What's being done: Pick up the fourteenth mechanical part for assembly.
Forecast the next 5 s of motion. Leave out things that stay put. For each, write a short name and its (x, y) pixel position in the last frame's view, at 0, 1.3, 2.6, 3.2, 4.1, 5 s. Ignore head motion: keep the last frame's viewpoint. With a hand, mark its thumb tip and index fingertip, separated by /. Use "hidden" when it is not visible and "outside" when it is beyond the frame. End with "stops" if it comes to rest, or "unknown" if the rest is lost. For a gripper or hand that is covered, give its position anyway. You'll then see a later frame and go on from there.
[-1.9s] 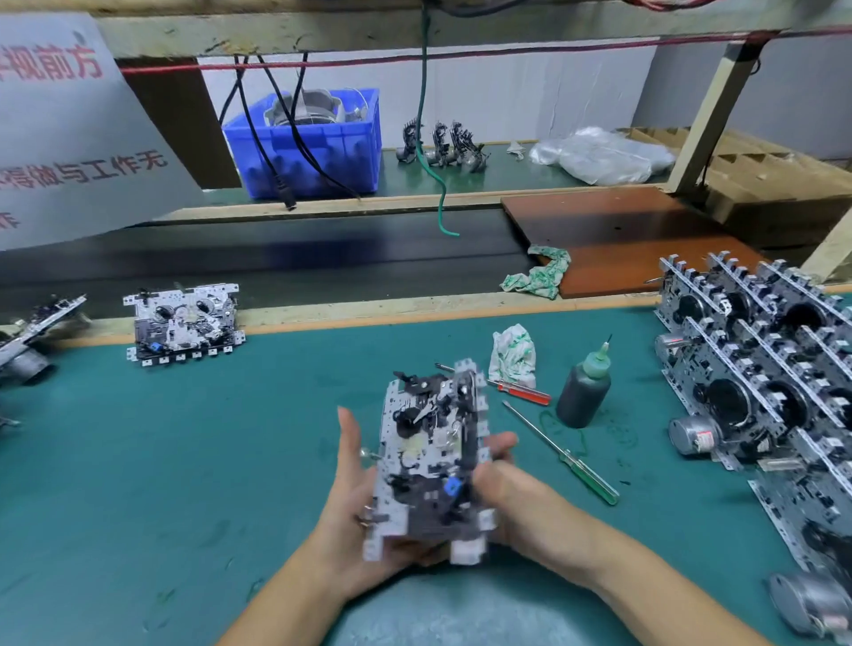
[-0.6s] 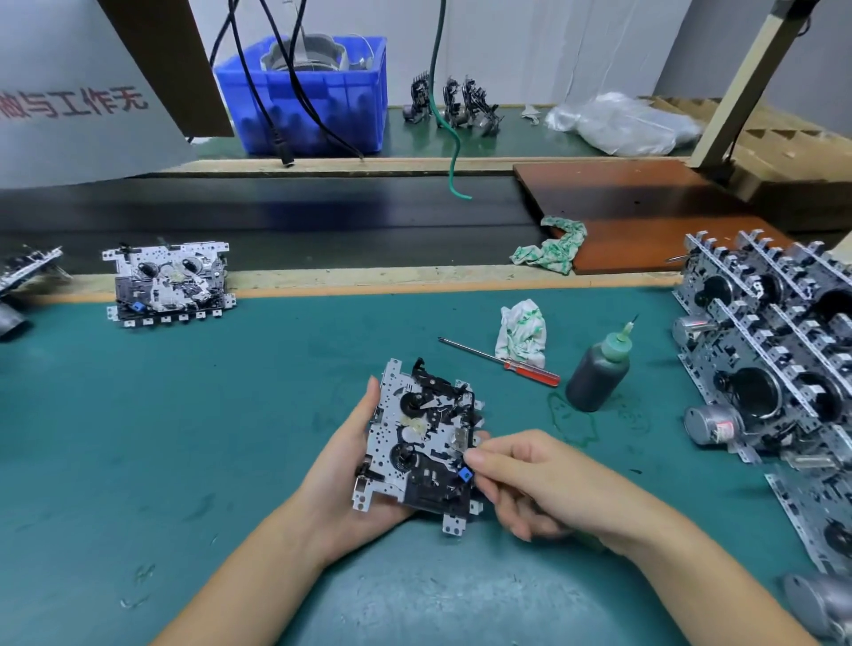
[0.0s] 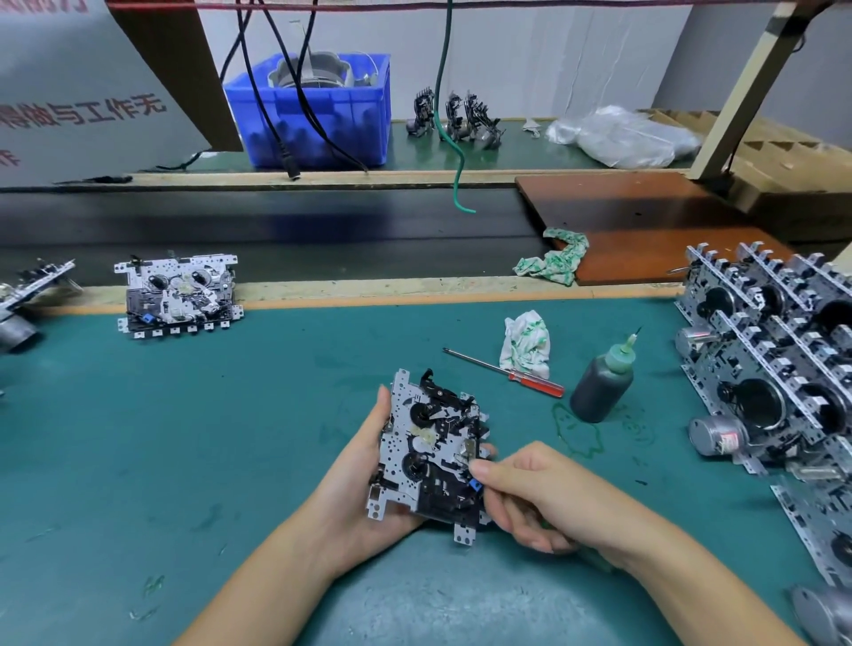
right hand: (464, 460)/(505, 526) (472, 459)/(504, 509) (467, 463)/(538, 531) (492, 407)/(493, 468) (468, 457)/(534, 507) (467, 454)/(519, 513)

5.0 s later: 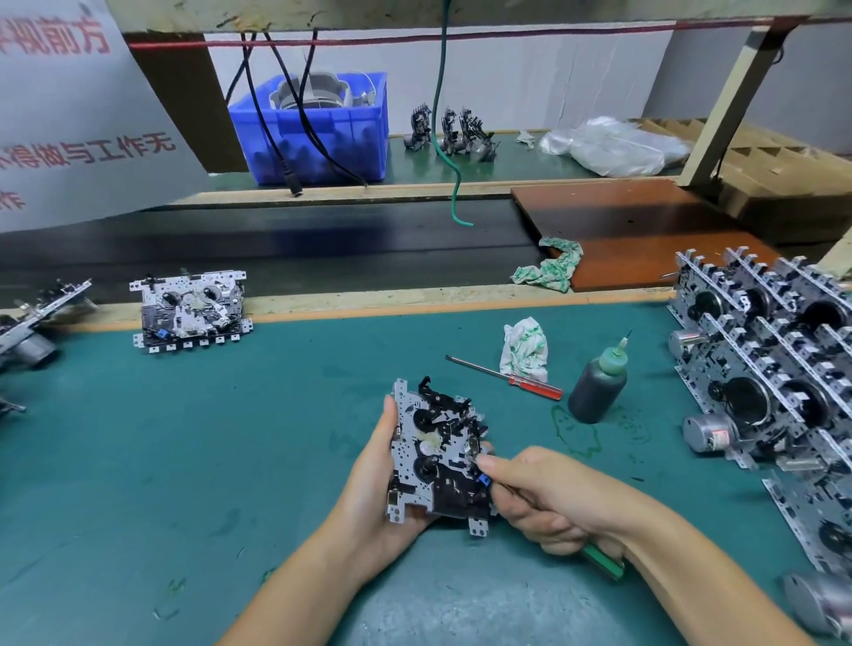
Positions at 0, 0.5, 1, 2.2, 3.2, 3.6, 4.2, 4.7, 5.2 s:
green-handled screwdriver: (552, 522) (556, 519) (554, 509) hidden (526, 421) stops
dark squeeze bottle with green nozzle: (599, 384) (599, 384) (599, 384) (599, 384) (575, 374) (568, 392) (561, 393) (568, 382) (574, 373)
left hand: (398, 397)/(473, 423) (396, 398)/(470, 423) (384, 398)/(467, 425) (359, 391)/(468, 430) (397, 412)/(467, 433) (396, 411)/(467, 431) (393, 411)/(464, 426) (389, 410)/(466, 429) (385, 402)/(470, 435)
right hand: (471, 455)/(521, 509) (470, 458)/(530, 507) (482, 435)/(527, 511) (513, 395)/(482, 415) (573, 366)/(563, 364) (559, 362)/(563, 396) (549, 367)/(549, 396) (561, 374)/(553, 369) (555, 381)/(569, 338)

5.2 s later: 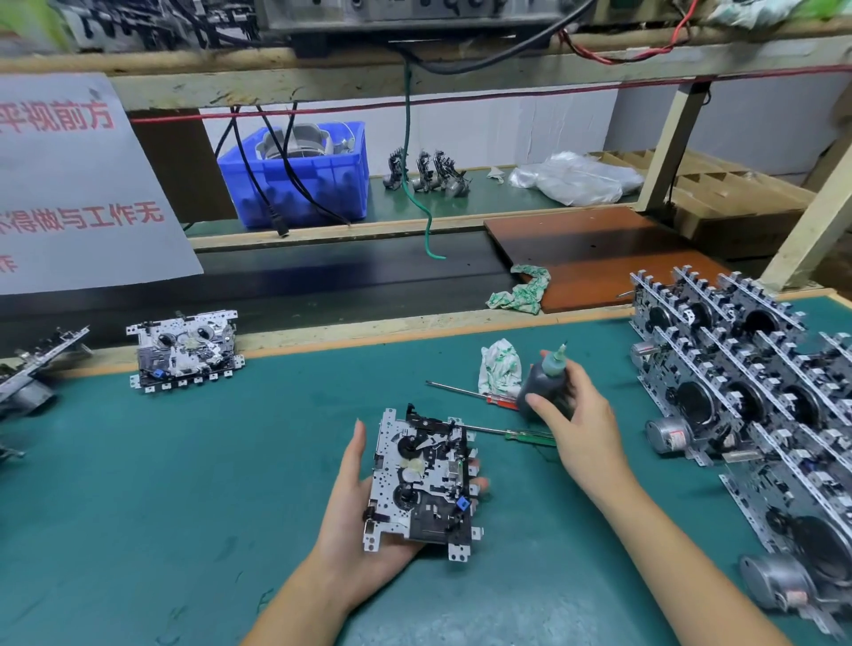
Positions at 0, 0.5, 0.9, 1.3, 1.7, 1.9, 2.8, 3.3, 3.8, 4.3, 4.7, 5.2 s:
metal cassette mechanism with motor: (423, 482) (428, 494) (454, 535) (461, 499) (462, 502) (464, 505) (478, 518) (472, 518) stops
dark squeeze bottle with green nozzle: (545, 388) (570, 387) stops
left hand: (370, 423)/(452, 450) (393, 426)/(468, 457) (415, 419)/(461, 511) (411, 480)/(384, 501) (474, 578)/(400, 562) (465, 572)/(395, 587) (483, 632)/(408, 611) (471, 633)/(414, 604) (477, 635)/(401, 586) (455, 583)/(387, 587) (452, 581)/(386, 592) (465, 585)/(387, 597)
right hand: (527, 395)/(538, 356) (567, 379)/(561, 351) (513, 566)/(517, 496) (499, 543)/(546, 521) (493, 538)/(545, 528) (495, 566)/(554, 541) (502, 571)/(559, 543) (503, 573)/(563, 547) (510, 536)/(563, 534) (507, 573)/(566, 555) (509, 583)/(572, 560) (505, 589)/(567, 563)

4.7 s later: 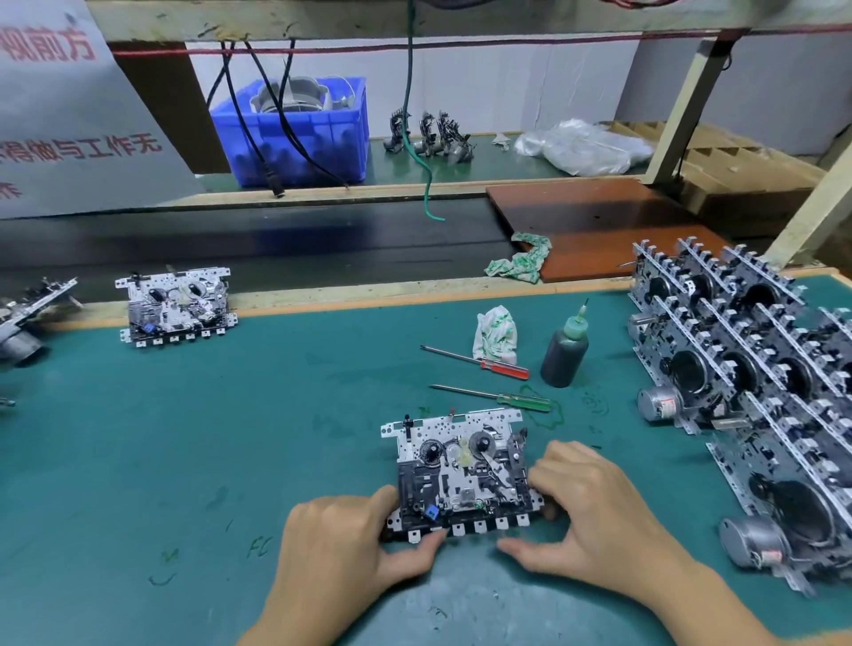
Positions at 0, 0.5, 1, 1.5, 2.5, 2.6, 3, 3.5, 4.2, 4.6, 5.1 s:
metal cassette mechanism with motor: (461, 473) (458, 473) (463, 478) (460, 477) (458, 450) stops
left hand: (438, 533)/(374, 542) (450, 536)/(374, 546) (464, 564)/(397, 547) (462, 539)/(378, 545) (473, 439)/(477, 416) (472, 428)/(475, 420) (466, 422)/(475, 406) (467, 424)/(475, 414) (467, 426)/(474, 411) (464, 423)/(474, 404) (464, 424)/(472, 401)
right hand: (493, 536)/(556, 517) (489, 542)/(551, 519) (484, 527)/(552, 512) (497, 533)/(548, 513) (453, 465)/(456, 422) (457, 466)/(460, 425) (461, 469)/(466, 426) (462, 469)/(469, 426) (493, 444)/(502, 422) (498, 460)/(503, 411) (507, 456)/(514, 456)

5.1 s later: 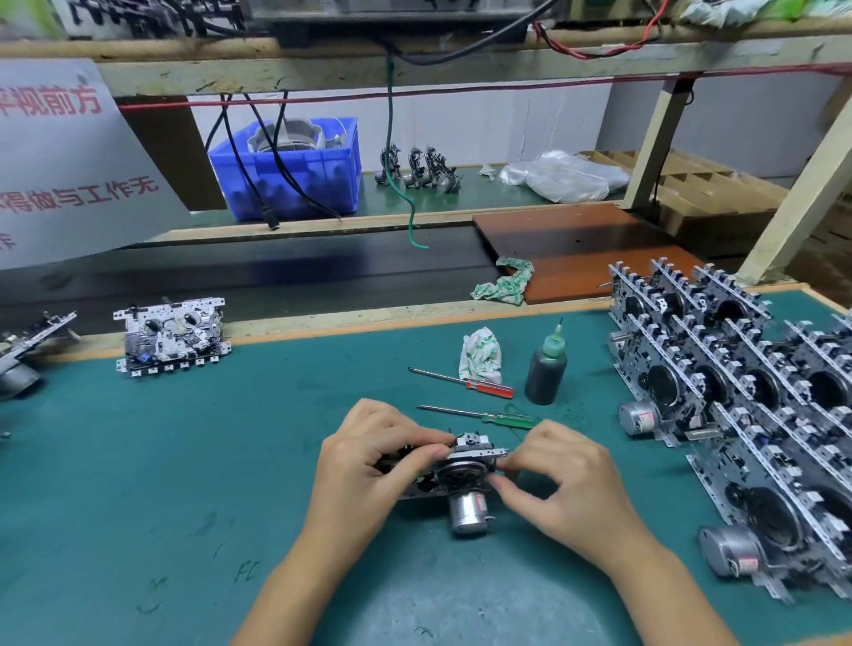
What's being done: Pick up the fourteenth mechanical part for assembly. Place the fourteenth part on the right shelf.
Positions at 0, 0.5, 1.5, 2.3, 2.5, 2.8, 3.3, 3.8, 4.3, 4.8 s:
metal cassette mechanism with motor: (445, 472) (445, 472) (447, 471) (463, 467) (552, 406) (774, 267) (803, 256) (773, 311) hidden hidden
left hand: (444, 441)/(452, 418) (445, 442)/(455, 431) (442, 438)/(454, 435) (448, 436)/(427, 448) (562, 357)/(525, 365) (810, 180)/(790, 169) (764, 225)/(812, 195) (770, 288)/(795, 263) (754, 271)/(756, 261) (383, 555)/(387, 517)
right hand: (490, 473)/(497, 473) (456, 480)/(454, 439) (489, 493)/(495, 482) (443, 444)/(467, 428) (546, 382)/(569, 374) (796, 213)/(811, 201) (813, 203)/(834, 202) (789, 275)/(800, 278) (751, 256)/(762, 245) (368, 483)/(379, 468)

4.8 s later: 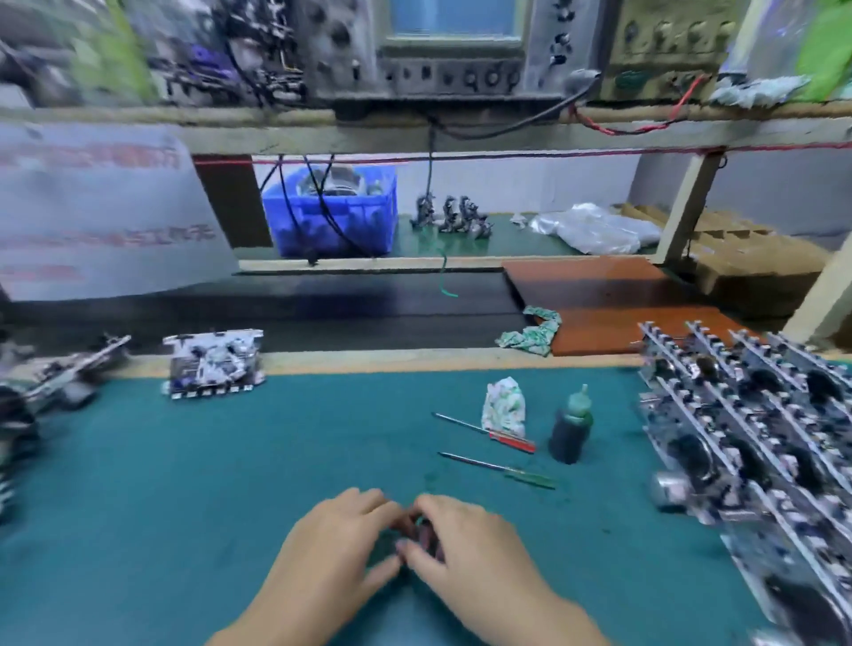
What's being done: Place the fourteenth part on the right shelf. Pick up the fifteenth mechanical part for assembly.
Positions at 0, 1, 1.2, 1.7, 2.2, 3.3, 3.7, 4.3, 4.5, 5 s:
metal cassette mechanism with motor: hidden outside outside (410, 427) (460, 495) (461, 498) (456, 503) (428, 480) (404, 473) (421, 489)
left hand: (398, 607)/(405, 567) outside outside (392, 437)/(399, 448) (442, 586)/(437, 421) (442, 582)/(444, 430) (435, 573)/(437, 427) (378, 407)/(479, 447) (371, 408)/(457, 437) (377, 424)/(462, 465)
right hand: (389, 530)/(401, 514) outside (24, 487)/outside (457, 427)/(452, 439) (508, 470)/(515, 496) (498, 457)/(508, 464) (457, 575)/(453, 433) (496, 519)/(403, 504) (437, 453)/(445, 506) (511, 449)/(517, 455)

